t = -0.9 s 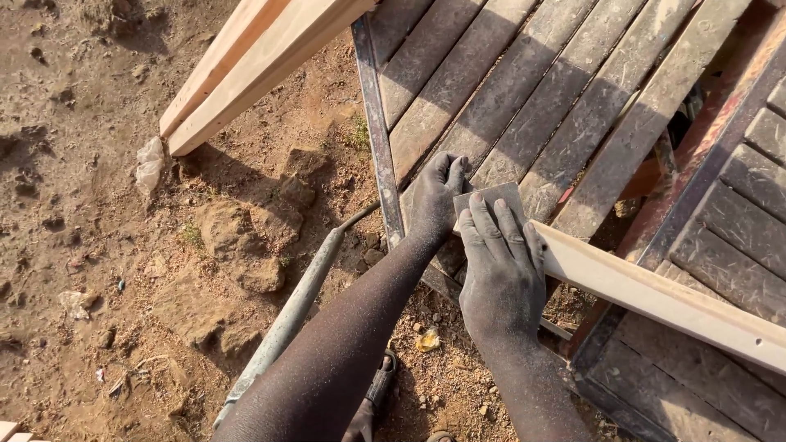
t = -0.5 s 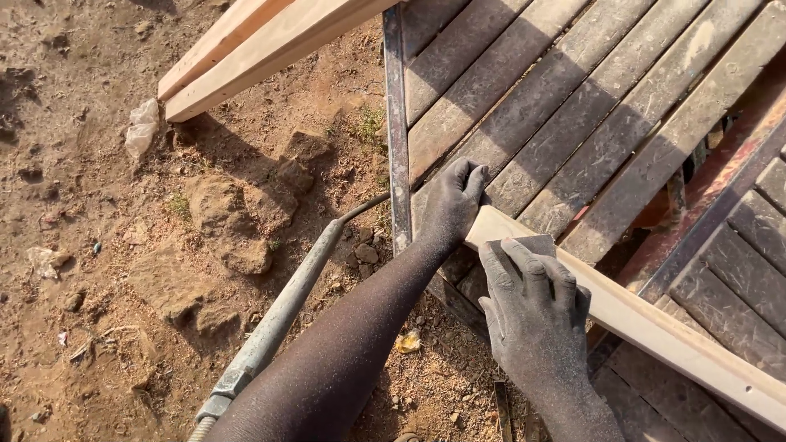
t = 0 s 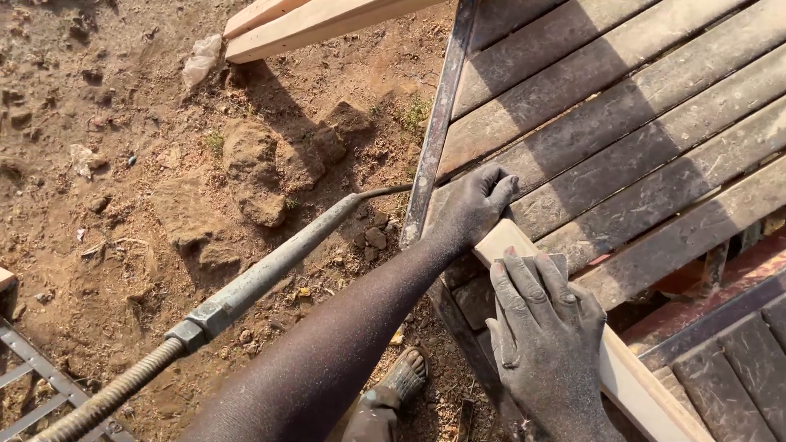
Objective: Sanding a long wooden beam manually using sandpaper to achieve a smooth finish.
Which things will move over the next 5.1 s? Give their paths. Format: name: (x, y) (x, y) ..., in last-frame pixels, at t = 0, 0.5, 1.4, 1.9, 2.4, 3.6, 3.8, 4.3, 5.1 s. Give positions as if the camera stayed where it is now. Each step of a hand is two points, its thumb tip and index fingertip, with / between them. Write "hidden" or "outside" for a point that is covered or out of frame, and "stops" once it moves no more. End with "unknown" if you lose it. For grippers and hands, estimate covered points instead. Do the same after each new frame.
gray sandpaper piece: (538, 273) (528, 226) (544, 234) (544, 234) (539, 225) (533, 234) (541, 244) (539, 231) (543, 259)
left hand: (513, 178)/(509, 195) (506, 170)/(505, 188) stops
right hand: (491, 318)/(494, 268) (495, 273)/(488, 232) (516, 276)/(502, 237) (514, 272)/(506, 237) (516, 278)/(500, 234) (515, 294)/(495, 242) (520, 296)/(498, 246) (521, 288)/(498, 237) (521, 307)/(495, 257)

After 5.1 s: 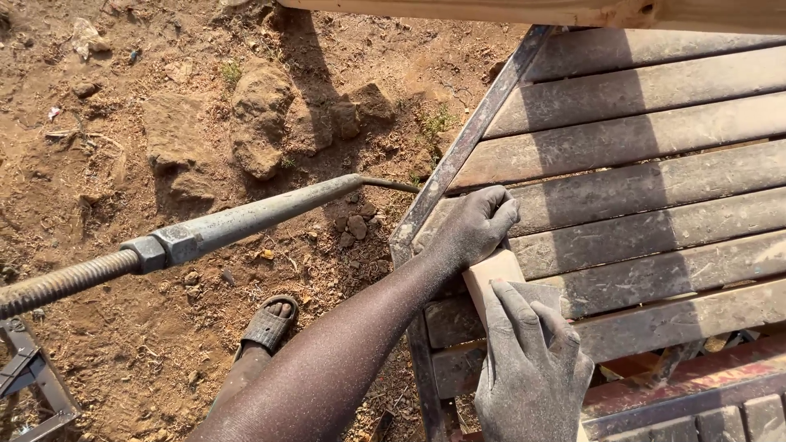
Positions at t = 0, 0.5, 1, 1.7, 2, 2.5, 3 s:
gray sandpaper piece: (533, 301) (524, 300) (529, 293) (522, 280) (523, 280) (531, 315) (532, 276)
right hand: (494, 340)/(487, 282) (484, 350)/(482, 286) (483, 341)/(479, 280) (473, 334)/(477, 273) (472, 329)/(480, 271) (488, 340)/(492, 291) (486, 317)/(489, 265)

